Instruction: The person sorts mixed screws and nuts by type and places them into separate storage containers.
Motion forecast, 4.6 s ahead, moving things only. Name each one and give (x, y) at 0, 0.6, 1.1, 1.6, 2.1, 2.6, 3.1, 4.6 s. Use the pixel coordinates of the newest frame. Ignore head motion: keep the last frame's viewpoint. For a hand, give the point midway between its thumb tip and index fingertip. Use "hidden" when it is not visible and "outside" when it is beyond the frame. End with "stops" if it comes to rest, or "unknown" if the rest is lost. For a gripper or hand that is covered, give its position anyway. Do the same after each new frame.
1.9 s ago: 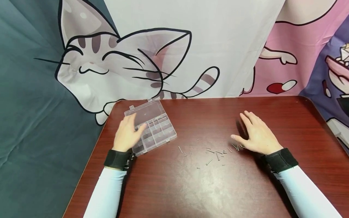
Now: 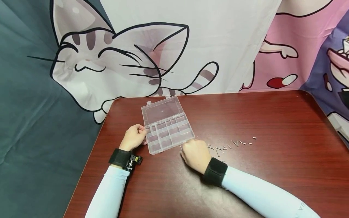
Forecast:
clear plastic compartment box: (167, 124) (173, 125) (179, 128) (181, 128) (181, 128) (178, 127) (178, 124) (178, 124)
long silver screw: (181, 148) (189, 146) (196, 144) (200, 131) (199, 133) (196, 130) (194, 124) (193, 129)
left hand: (142, 130) (147, 131) (154, 132) (156, 132) (156, 132) (153, 131) stops
right hand: (181, 152) (184, 153) (196, 146) (199, 131) (197, 132) (194, 130) (193, 124) (208, 140)

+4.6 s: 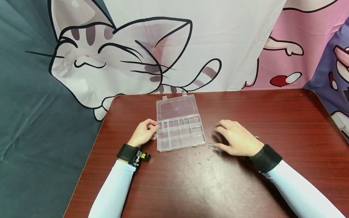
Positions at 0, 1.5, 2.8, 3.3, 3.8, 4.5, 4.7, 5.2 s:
long silver screw: (213, 146) (211, 145) (195, 123) (195, 126) (194, 129) stops
right hand: (211, 139) (212, 146) (191, 122) (188, 122) (191, 124) (200, 143) (202, 150) (204, 160)

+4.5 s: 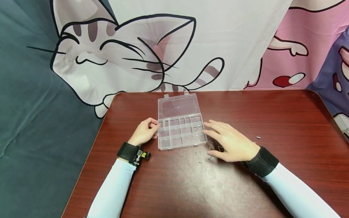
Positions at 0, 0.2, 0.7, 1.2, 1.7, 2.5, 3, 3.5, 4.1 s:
long silver screw: (210, 157) (210, 157) (210, 157) (210, 158) (209, 158) (203, 145) (198, 132) (198, 123) hidden
right hand: (202, 142) (203, 149) (205, 159) (207, 161) (205, 159) (202, 147) (195, 132) (194, 121) (187, 121)

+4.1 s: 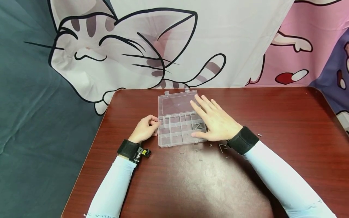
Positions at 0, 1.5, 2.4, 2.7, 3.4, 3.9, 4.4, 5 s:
long silver screw: (221, 148) (221, 148) (221, 150) (221, 150) (219, 148) (213, 135) (202, 124) (198, 122)
right hand: (188, 118) (209, 144) (217, 151) (218, 151) (218, 149) (212, 136) (202, 125) (193, 121)

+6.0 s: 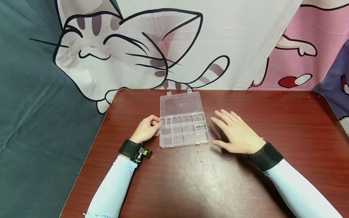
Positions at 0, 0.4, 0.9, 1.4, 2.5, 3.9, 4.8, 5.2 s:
medium silver screw: (224, 147) (224, 147) (223, 147) (223, 146) (220, 144) (190, 124) (188, 127) (188, 127)
right hand: (208, 130) (215, 142) (219, 148) (219, 147) (218, 145) (188, 124) (183, 120) (191, 121)

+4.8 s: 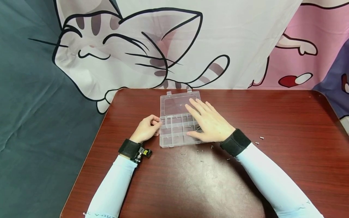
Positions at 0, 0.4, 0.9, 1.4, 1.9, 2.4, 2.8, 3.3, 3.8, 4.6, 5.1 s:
medium silver screw: (213, 142) (213, 142) (213, 142) (213, 142) (213, 142) (214, 141) (214, 141) (217, 135) (205, 126) (189, 123) hidden
right hand: (183, 119) (191, 121) (201, 130) (209, 137) (210, 141) (211, 140) (213, 140) (217, 135) (205, 128) (189, 123) (179, 121)

